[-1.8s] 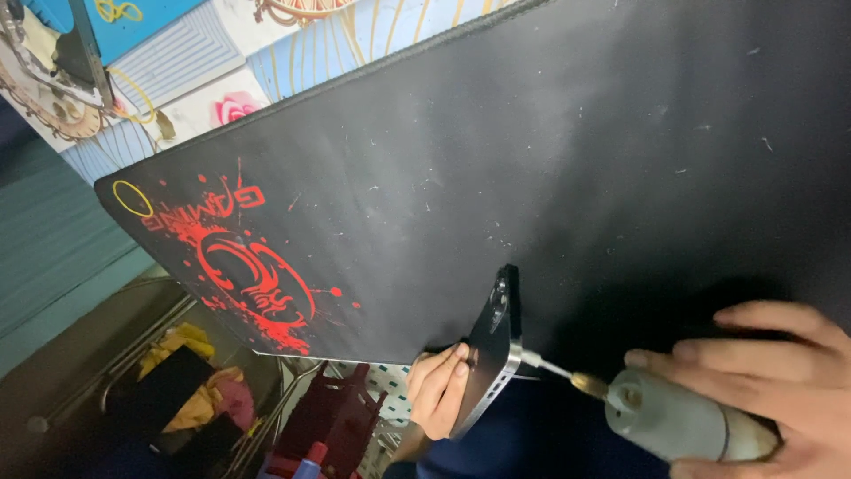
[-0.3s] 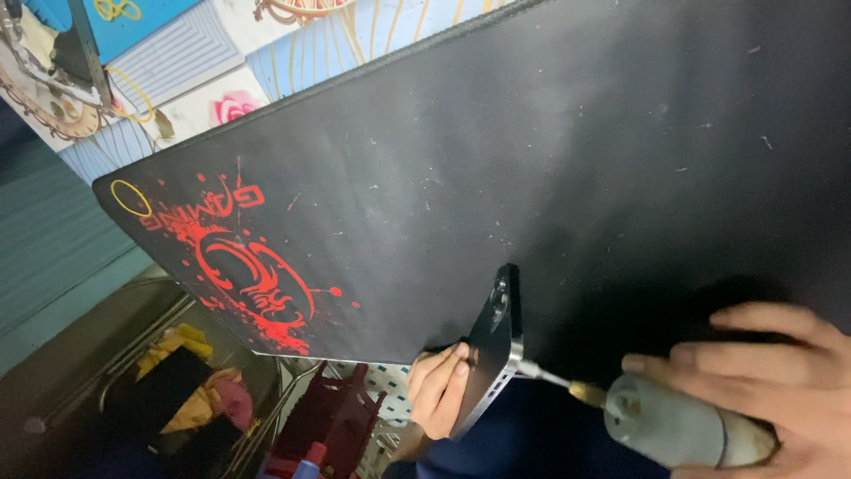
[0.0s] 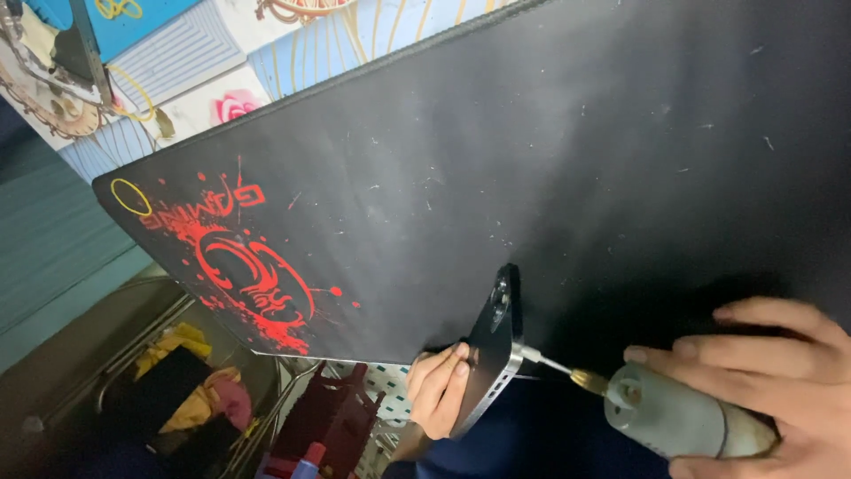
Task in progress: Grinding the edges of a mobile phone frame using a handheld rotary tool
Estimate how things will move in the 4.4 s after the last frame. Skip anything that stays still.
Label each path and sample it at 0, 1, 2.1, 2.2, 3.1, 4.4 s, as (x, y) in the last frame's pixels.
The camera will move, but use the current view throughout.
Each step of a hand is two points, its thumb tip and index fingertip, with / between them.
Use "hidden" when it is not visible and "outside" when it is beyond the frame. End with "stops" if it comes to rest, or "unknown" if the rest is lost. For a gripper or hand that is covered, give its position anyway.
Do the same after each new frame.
right hand: (673, 472)/(646, 364) (668, 473)/(640, 366) (665, 450)/(641, 361) (666, 465)/(644, 366) (670, 474)/(653, 365) (672, 461)/(644, 361)

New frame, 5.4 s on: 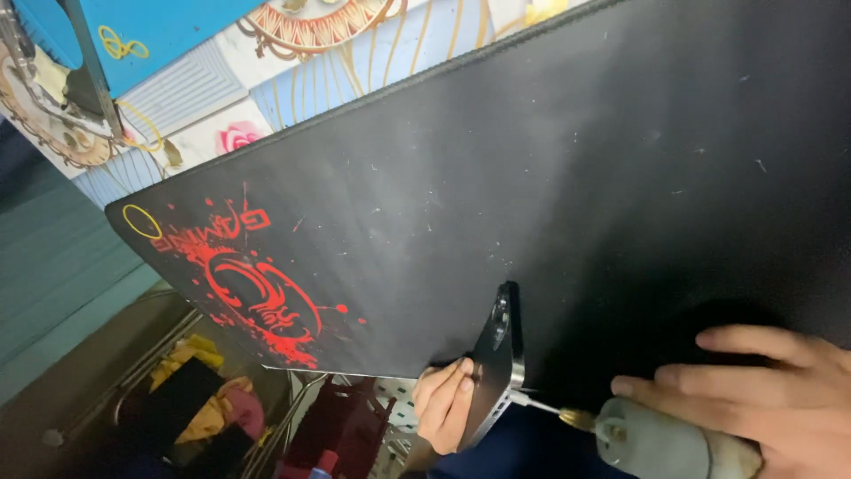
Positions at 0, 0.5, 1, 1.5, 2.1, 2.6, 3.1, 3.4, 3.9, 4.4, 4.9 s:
dark blue phone housing: (493, 367) (493, 365) (491, 366) (487, 381) outside outside outside outside outside outside outside
gray corded rotary tool: (669, 447) (672, 424) (661, 398) (777, 410) outside outside outside outside outside outside outside
left hand: (467, 378)/(468, 379) (467, 374)/(467, 373) (469, 374)/(469, 374) (464, 407)/(476, 390) outside outside outside outside outside outside outside
right hand: (675, 459)/(621, 393) (665, 472)/(638, 369) (660, 451)/(635, 445) (717, 429)/(724, 360) outside unknown

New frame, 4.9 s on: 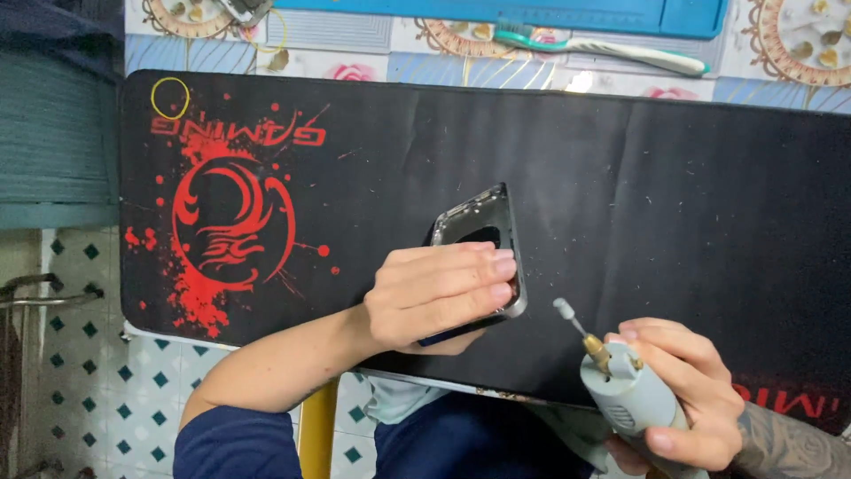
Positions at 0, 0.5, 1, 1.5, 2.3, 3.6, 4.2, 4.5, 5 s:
dark blue phone housing: (473, 266) (482, 264) (491, 262) (482, 262) (479, 260) stops
gray corded rotary tool: (634, 399) (618, 387) (615, 392) (605, 393) (615, 385) (613, 382) (610, 377) (596, 396) (606, 392)
right hand: (620, 447)/(658, 430) (605, 434)/(635, 416) (602, 431)/(628, 420) (592, 439)/(618, 424) (597, 430)/(633, 417) (595, 426)/(625, 412) (594, 423)/(618, 401) (578, 429)/(605, 428) (589, 430)/(617, 420)

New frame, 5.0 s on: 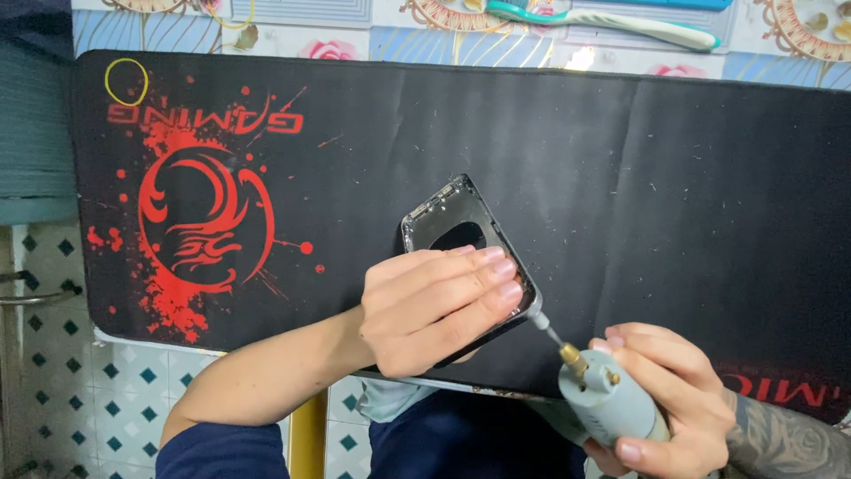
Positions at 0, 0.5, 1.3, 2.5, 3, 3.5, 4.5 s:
dark blue phone housing: (468, 267) (465, 269) (419, 250) (453, 281) (489, 300) (483, 307) (465, 318)
gray corded rotary tool: (612, 402) (610, 401) (672, 361) (615, 378) (613, 395) (605, 395) (596, 413)
left hand: (511, 300)/(516, 292) (511, 298)/(512, 290) (465, 298)/(423, 124) (501, 348)/(497, 185) (522, 369)/(542, 237) (518, 373)/(539, 255) (506, 378)/(525, 263)
right hand: (593, 441)/(626, 437) (594, 443)/(626, 436) (636, 408)/(689, 362) (561, 382)/(608, 402) (583, 431)/(628, 443) (576, 431)/(612, 434) (561, 438)/(603, 462)

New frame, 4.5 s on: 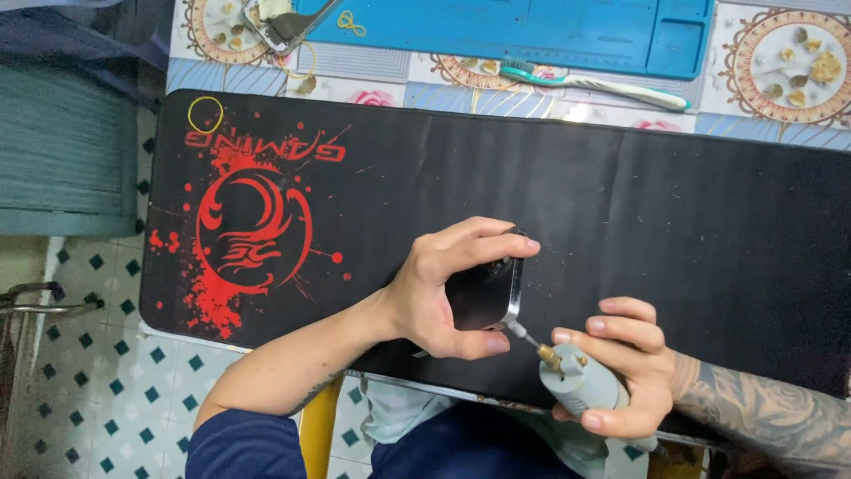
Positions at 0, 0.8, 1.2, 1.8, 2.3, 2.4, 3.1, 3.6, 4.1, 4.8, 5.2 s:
dark blue phone housing: (480, 290) (482, 285) (486, 289) (486, 288) (486, 288) (484, 288) (482, 287) (466, 303) (462, 301) (491, 263) (482, 266)
gray corded rotary tool: (584, 385) (581, 383) (594, 381) (593, 374) (591, 377) (591, 377) (576, 388) (585, 372) (580, 365) (593, 385) (577, 388)
left hand: (511, 338)/(527, 249) (508, 333)/(528, 245) (512, 335)/(531, 250) (511, 335)/(530, 248) (510, 333)/(529, 248) (510, 335)/(529, 250) (509, 335)/(525, 248) (506, 318)/(539, 255) (504, 317)/(539, 258) (489, 312)/(510, 207) (493, 272)/(507, 208)
right hand: (556, 412)/(588, 415) (557, 411)/(570, 379) (560, 408)/(592, 405) (557, 404)/(591, 393) (557, 409)/(589, 401) (557, 407)/(589, 403) (551, 412)/(572, 415) (554, 403)/(586, 392) (549, 398)/(577, 385) (560, 409)/(598, 401) (554, 430)/(576, 408)

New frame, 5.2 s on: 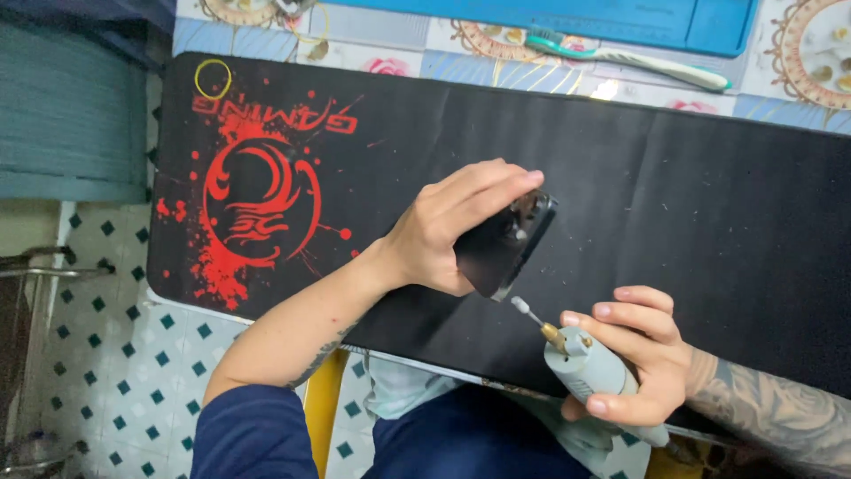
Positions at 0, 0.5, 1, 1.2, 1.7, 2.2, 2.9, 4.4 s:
dark blue phone housing: (500, 245) (512, 255) (509, 271) (508, 273) (502, 270) stops
gray corded rotary tool: (593, 375) (609, 373) (597, 389) (594, 384) (626, 347) (618, 358) (609, 366) (597, 369)
left hand: (511, 251)/(530, 183) (523, 265)/(553, 198) (520, 310)/(548, 214) (511, 317)/(544, 219) (507, 303)/(547, 220) (505, 287)/(538, 206) (513, 284)/(546, 210) (509, 291)/(538, 207)
right hand: (565, 416)/(592, 396) (573, 410)/(611, 407) (600, 426)/(573, 347) (588, 417)/(582, 379) (600, 391)/(632, 362) (602, 405)/(626, 378) (600, 417)/(611, 388) (582, 416)/(597, 399)

